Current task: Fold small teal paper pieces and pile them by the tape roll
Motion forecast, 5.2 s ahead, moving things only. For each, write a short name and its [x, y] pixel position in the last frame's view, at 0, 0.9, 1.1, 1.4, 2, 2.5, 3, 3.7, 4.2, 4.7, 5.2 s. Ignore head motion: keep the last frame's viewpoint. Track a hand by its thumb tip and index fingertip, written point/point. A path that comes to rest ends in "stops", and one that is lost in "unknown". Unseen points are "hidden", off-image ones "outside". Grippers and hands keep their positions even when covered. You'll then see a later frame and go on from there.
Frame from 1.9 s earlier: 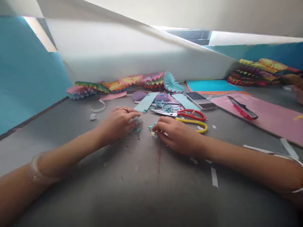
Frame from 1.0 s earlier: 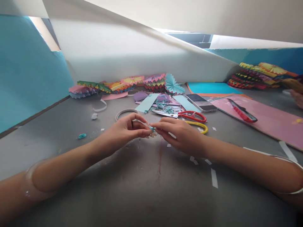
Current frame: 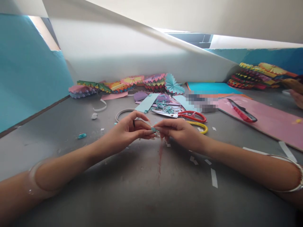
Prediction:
left hand: [154, 130]/[149, 121] [152, 127]/[147, 117] [152, 129]/[147, 117] [152, 128]/[148, 118] [153, 126]/[148, 116] [147, 131]/[148, 127] [148, 131]/[157, 127] [150, 130]/[150, 126] [146, 130]/[154, 128] [151, 129]/[153, 127] [152, 132]/[154, 130]
right hand: [158, 130]/[153, 134] [157, 133]/[148, 127] [158, 132]/[148, 127] [157, 132]/[148, 130] [159, 132]/[150, 128] [155, 128]/[154, 135] [156, 127]/[152, 131] [156, 128]/[158, 132] [158, 125]/[159, 128] stops

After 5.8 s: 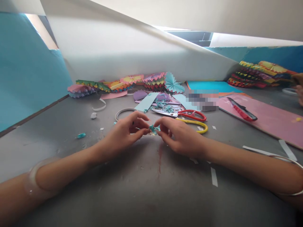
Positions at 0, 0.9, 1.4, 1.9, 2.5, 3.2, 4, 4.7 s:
white tape roll: [126, 115] [126, 115] [129, 115] [144, 118] [141, 116] [151, 117] [117, 113] [117, 113]
left hand: [150, 130]/[149, 122] [145, 124]/[148, 109] [132, 121]/[134, 114] [153, 132]/[151, 126] [152, 129]/[153, 125] [158, 134]/[161, 141] [151, 122]/[154, 120] [152, 142]/[151, 132]
right hand: [159, 134]/[155, 129] [164, 132]/[162, 138] [157, 145]/[151, 139] [156, 128]/[156, 120] [155, 131]/[160, 124] [158, 130]/[163, 138] [162, 135]/[145, 116] [158, 130]/[157, 126]

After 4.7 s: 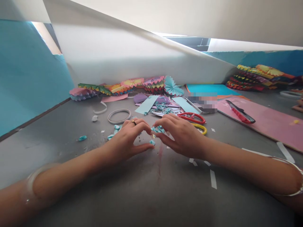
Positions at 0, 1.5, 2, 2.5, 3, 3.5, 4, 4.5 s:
white tape roll: [119, 116] [119, 116] [119, 116] [119, 116] [120, 119] [121, 122] [135, 125] [132, 127]
small teal paper piece: [152, 143] [153, 131] [152, 130] [151, 131] hidden hidden hidden hidden
left hand: [152, 144]/[150, 135] [150, 136]/[154, 134] [150, 138]/[153, 131] [148, 134]/[149, 123] [141, 125]/[142, 113] [124, 127]/[124, 126] [148, 136]/[147, 130] [148, 138]/[147, 134]
right hand: [157, 133]/[156, 129] [157, 134]/[153, 136] [157, 134]/[155, 136] [155, 134]/[150, 129] [161, 133]/[156, 135] [164, 148]/[157, 149] [155, 135]/[153, 123] [152, 137]/[153, 128]

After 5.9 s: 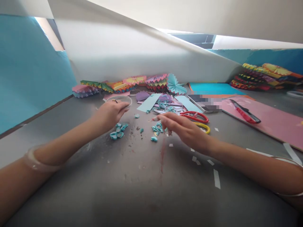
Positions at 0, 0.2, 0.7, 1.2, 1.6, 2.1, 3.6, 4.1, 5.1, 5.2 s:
white tape roll: [119, 102] [121, 111] stops
small teal paper piece: [154, 139] [154, 139] [154, 139] [154, 139] [154, 139] hidden [156, 126] [157, 124] hidden hidden
left hand: [130, 110]/[132, 109] [137, 114]/[136, 109] [151, 116]/[149, 121] [149, 127]/[155, 136] [142, 109]/[144, 120] [156, 128]/[159, 129] [153, 124]/[155, 123] [156, 128]/[160, 123] [138, 119]/[139, 119] [139, 119]/[137, 122]
right hand: [165, 119]/[157, 124] [159, 129]/[149, 116] [167, 131]/[146, 118] [156, 135]/[155, 130] [162, 133]/[157, 128] [162, 134]/[155, 134] [161, 125]/[158, 125] [161, 125]/[158, 127] [165, 121]/[162, 122] [164, 124]/[159, 123]

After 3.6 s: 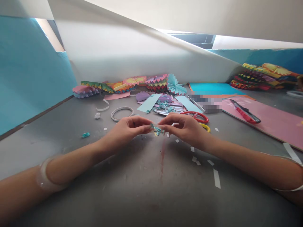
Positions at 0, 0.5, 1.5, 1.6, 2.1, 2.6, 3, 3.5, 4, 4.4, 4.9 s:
small teal paper piece: hidden hidden hidden hidden hidden hidden [139, 127] [137, 126] [145, 127] [153, 128] [154, 125]
left hand: [154, 127]/[155, 125] [157, 131]/[160, 126] [139, 122]/[140, 122] [140, 122]/[138, 124] [142, 129]/[146, 129] [146, 129]/[150, 126] [133, 127]/[145, 127] [137, 127]/[145, 126] [155, 132]/[158, 131] [153, 129]/[154, 121] [154, 127]/[153, 122]
right hand: [161, 128]/[158, 127] [162, 128]/[159, 129] [165, 123]/[163, 124] [164, 126]/[159, 125] [165, 128]/[162, 130] [162, 129]/[160, 129] [165, 129]/[162, 131] [165, 130]/[162, 132] [164, 134]/[160, 136] [164, 138]/[163, 142] [160, 131]/[151, 126]

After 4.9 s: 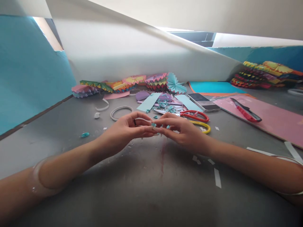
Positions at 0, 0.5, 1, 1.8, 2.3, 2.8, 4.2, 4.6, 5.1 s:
small teal paper piece: [153, 125] [154, 126] [154, 127] [153, 124] [149, 119] [152, 127] stops
left hand: [153, 127]/[152, 122] [153, 128]/[151, 122] [153, 129]/[151, 122] [155, 126]/[154, 117] [149, 121]/[147, 111] [149, 129]/[152, 117] [150, 133]/[157, 118] stops
right hand: [159, 131]/[150, 126] [159, 131]/[147, 126] [159, 130]/[147, 127] [161, 123]/[154, 122] [156, 135]/[153, 137] [159, 130]/[159, 133] [157, 131]/[156, 137] stops

